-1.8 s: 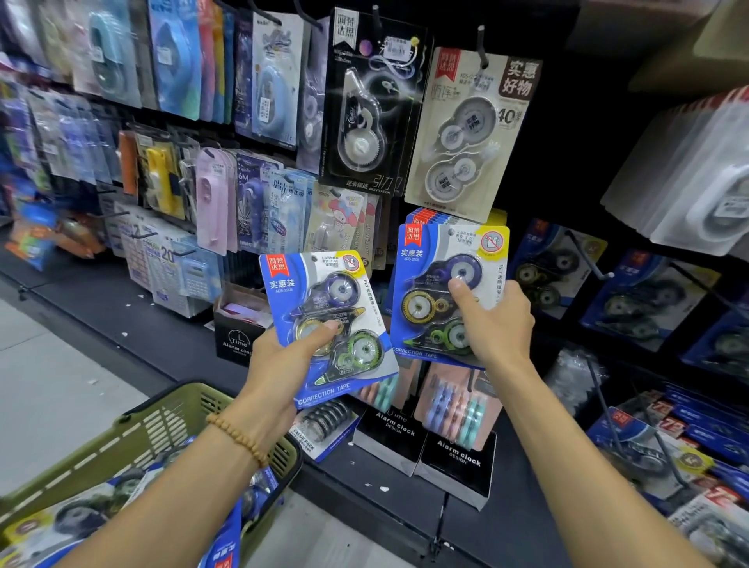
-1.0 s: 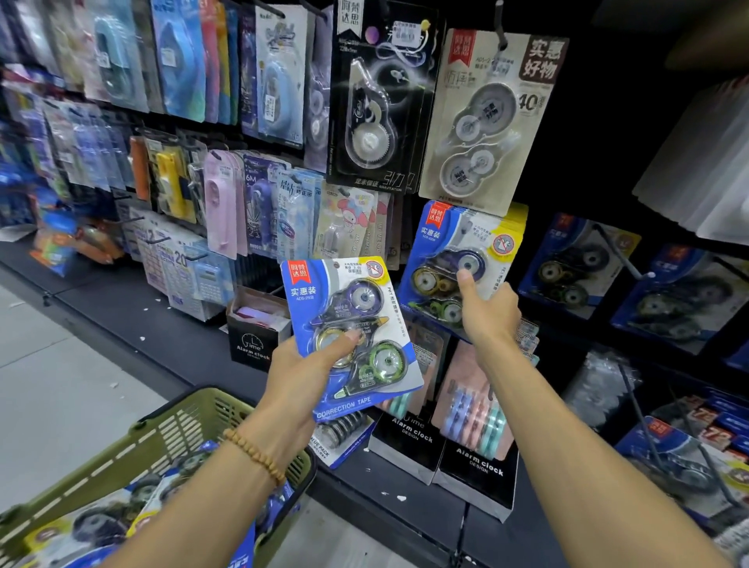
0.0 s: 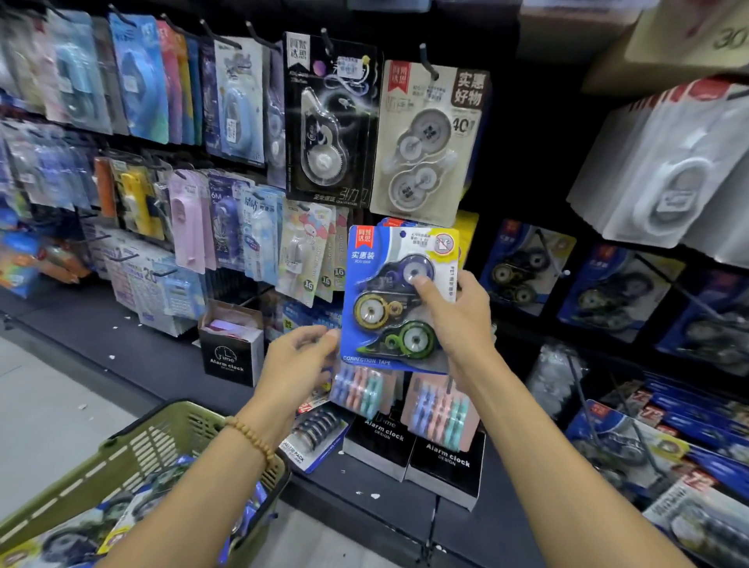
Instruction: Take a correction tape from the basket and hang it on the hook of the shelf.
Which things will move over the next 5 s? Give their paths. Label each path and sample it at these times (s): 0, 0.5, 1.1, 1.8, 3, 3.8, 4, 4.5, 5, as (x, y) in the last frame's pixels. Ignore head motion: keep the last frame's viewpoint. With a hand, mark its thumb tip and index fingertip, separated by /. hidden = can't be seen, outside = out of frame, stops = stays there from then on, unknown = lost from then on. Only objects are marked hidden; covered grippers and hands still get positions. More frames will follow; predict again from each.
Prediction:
blue correction tape pack: (400, 299) (396, 291) (399, 296) (379, 293) stops
blue correction tape pack: hidden hidden hidden hidden (157, 493) (177, 425) (174, 434) (154, 450) (183, 362)
blue correction tape pack: hidden hidden hidden hidden outside (161, 530) (156, 541) (136, 559) (93, 446)
blue correction tape pack: hidden hidden hidden hidden outside (44, 535) (65, 521) (36, 531) outside
blue correction tape pack: hidden hidden hidden hidden hidden outside outside outside (10, 548)
left hand: (333, 329)/(335, 329) (312, 368)/(316, 364) (318, 374)/(319, 369) (250, 428)/(256, 424) outside (8, 557)/(4, 553) (57, 548)/(50, 539) (27, 552)/(13, 562) outside/(27, 431)
right hand: (414, 270)/(424, 269) (427, 269)/(433, 275) (431, 275)/(436, 279) (386, 366)/(386, 361) (169, 493)/(183, 493) (201, 440)/(196, 435) (194, 446)/(192, 441) (182, 454)/(179, 449) (195, 385)/(196, 374)

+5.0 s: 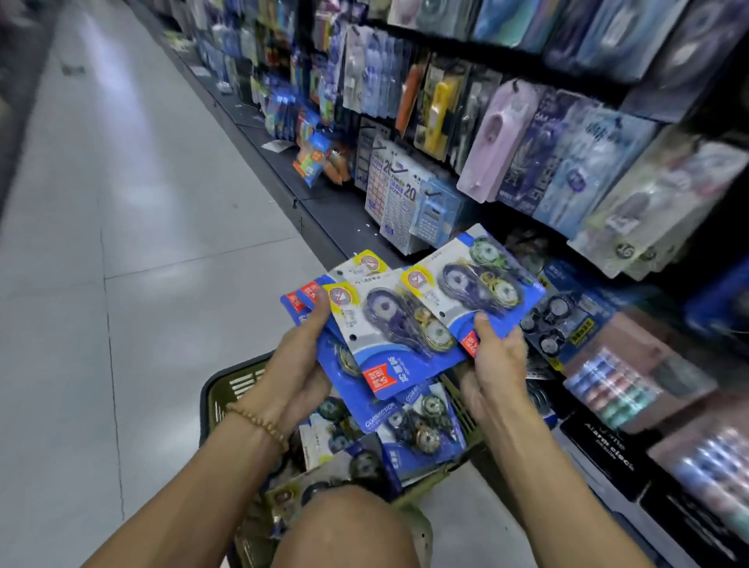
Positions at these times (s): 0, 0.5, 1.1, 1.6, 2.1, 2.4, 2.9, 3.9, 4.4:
blue correction tape pack: (474, 287) (643, 310) outside outside outside outside outside outside outside
blue correction tape pack: (394, 330) (478, 336) (579, 400) (569, 423) (612, 397) (727, 396) (724, 405) (745, 419) outside
blue correction tape pack: (339, 287) (458, 266) (575, 446) (560, 470) (593, 446) (662, 433) (661, 446) (693, 309) (685, 372)
blue correction tape pack: (339, 381) (446, 414) (551, 459) (536, 473) (561, 453) (613, 436) (611, 452) (622, 469) (622, 441)
left hand: (329, 294)/(354, 295) (460, 310)/(471, 302) (601, 340)/(584, 354) (607, 385)/(596, 403) (608, 365)/(596, 370) (666, 339)/(658, 345) (662, 348)/(641, 353) (707, 354)/(673, 349) (669, 325)/(658, 332)
right hand: (476, 313)/(481, 303) (615, 325)/(607, 313) outside (681, 431)/(661, 341) outside outside outside outside outside

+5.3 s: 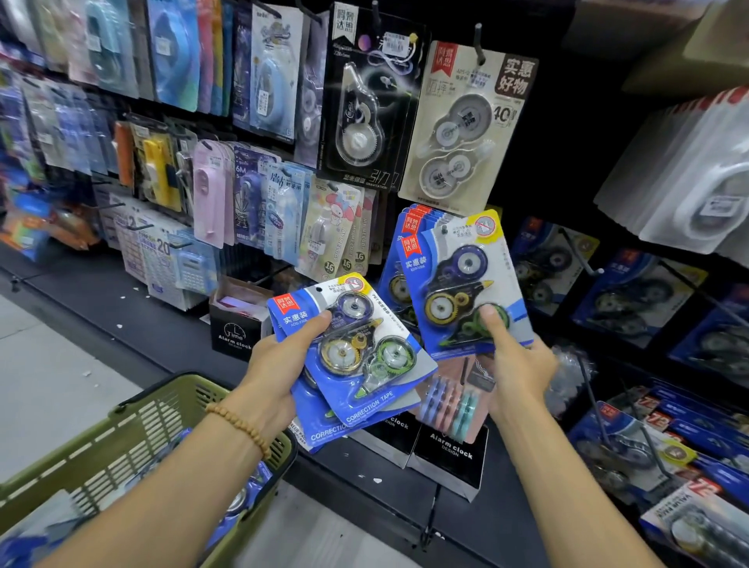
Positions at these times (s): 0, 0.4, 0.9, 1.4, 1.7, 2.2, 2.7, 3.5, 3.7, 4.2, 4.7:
blue correction tape pack: (465, 285) (426, 266) (436, 273) stops
blue correction tape pack: (352, 348) (347, 347) (346, 351) (408, 372) (514, 365) (596, 345) (602, 346) (584, 316) (616, 293) (616, 293) hidden
blue correction tape pack: (322, 422) (317, 423) (310, 425) (343, 415) (417, 382) (454, 382) (452, 385) (442, 390) (479, 404) (593, 365) (573, 338)
left hand: (334, 315)/(333, 322) (327, 315)/(327, 321) (329, 317)/(327, 324) (392, 334)/(389, 335) (445, 346)/(443, 341) (451, 350)/(449, 345) (452, 352)/(450, 349) (437, 356)/(435, 351) (470, 371)/(473, 362) (466, 381)/(475, 381) (466, 399)/(470, 392)
right hand: (481, 309)/(490, 318) (424, 271)/(477, 253) (435, 270)/(474, 252) (412, 354)/(426, 339) (510, 355)/(542, 338) (606, 330)/(646, 322) (613, 323)/(651, 324) (600, 330)/(623, 331) (557, 350)/(558, 351) (609, 334)/(625, 327) (592, 305)/(599, 309)

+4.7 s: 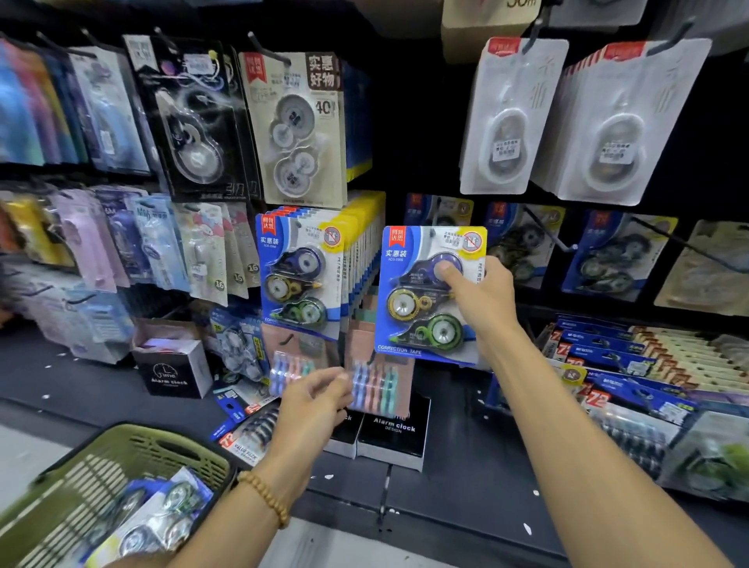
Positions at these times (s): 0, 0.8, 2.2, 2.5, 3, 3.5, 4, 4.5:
blue correction tape pack: (431, 295) (393, 273) stops
blue correction tape pack: hidden hidden (78, 558) (113, 532) (92, 529) (28, 529) outside (30, 380)
blue correction tape pack: hidden hidden hidden hidden hidden outside outside (27, 543)
left hand: (345, 376)/(349, 369) (317, 378)/(321, 373) outside outside outside outside outside outside
right hand: (442, 262)/(453, 264) (427, 343)/(424, 344) (103, 518)/(119, 501) (141, 492)/(158, 474) (139, 492)/(142, 494) (89, 485)/(97, 486) (28, 466)/(26, 477) (97, 338)/(103, 346)

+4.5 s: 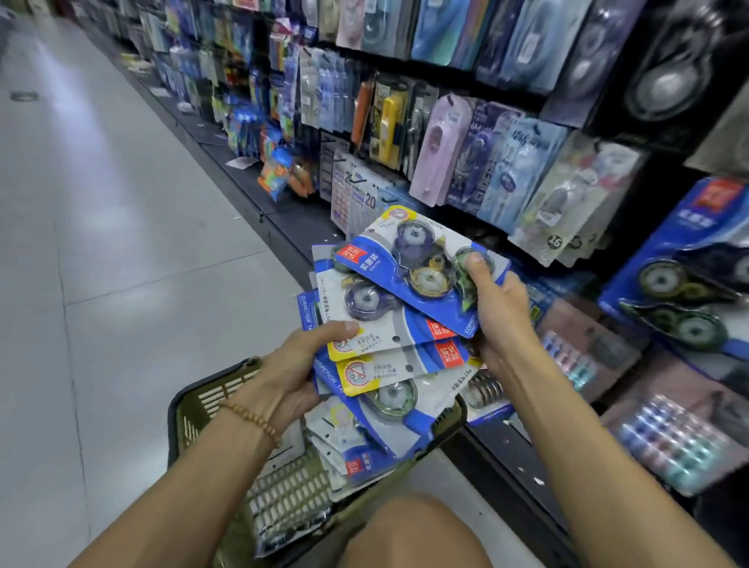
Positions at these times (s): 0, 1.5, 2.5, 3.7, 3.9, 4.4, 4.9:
blue correction tape pack: (421, 269) outside outside stops
blue correction tape pack: (374, 314) outside outside outside outside outside outside
blue correction tape pack: (398, 364) outside outside outside outside outside outside
blue correction tape pack: (396, 408) outside outside outside outside outside outside
blue correction tape pack: (308, 314) (682, 386) hidden (680, 421) (682, 411) (709, 408) (711, 408)
left hand: (359, 334)/(367, 322) outside outside outside outside outside outside
right hand: (467, 254)/(464, 262) outside outside outside outside outside outside

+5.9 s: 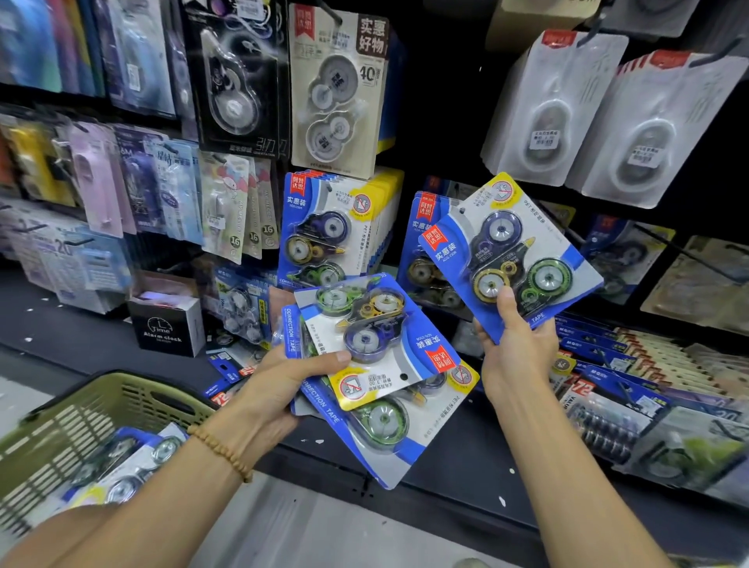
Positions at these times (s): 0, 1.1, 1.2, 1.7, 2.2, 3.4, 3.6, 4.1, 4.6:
blue correction tape pack: (510, 255) (454, 259) (454, 259) (454, 259) (454, 259) hidden hidden hidden hidden
blue correction tape pack: (372, 337) (409, 375) (415, 364) (425, 379) (462, 326) (445, 256) (445, 256) (445, 256) hidden
blue correction tape pack: (392, 422) (394, 465) (383, 450) (354, 410) (363, 372) (391, 393) (381, 391) (406, 364) (450, 278)
blue correction tape pack: (293, 331) (319, 368) (317, 360) (311, 338) (308, 324) (329, 325) (329, 324) (325, 323) (335, 340)
left hand: (349, 363)/(350, 337) (348, 397)/(360, 389) (344, 393)/(356, 379) (342, 362)/(340, 345) (336, 348)/(332, 328) (349, 369)/(343, 332) (348, 365)/(343, 333) (344, 353)/(341, 333) (326, 348)/(325, 332)
right hand: (500, 288)/(519, 285) (424, 330)/(436, 325) (440, 327)/(452, 328) (460, 357)/(470, 360) (491, 334)/(492, 318) (436, 321)/(436, 343) (404, 369)/(421, 347) (463, 314)/(465, 315) (492, 248)/(480, 251)

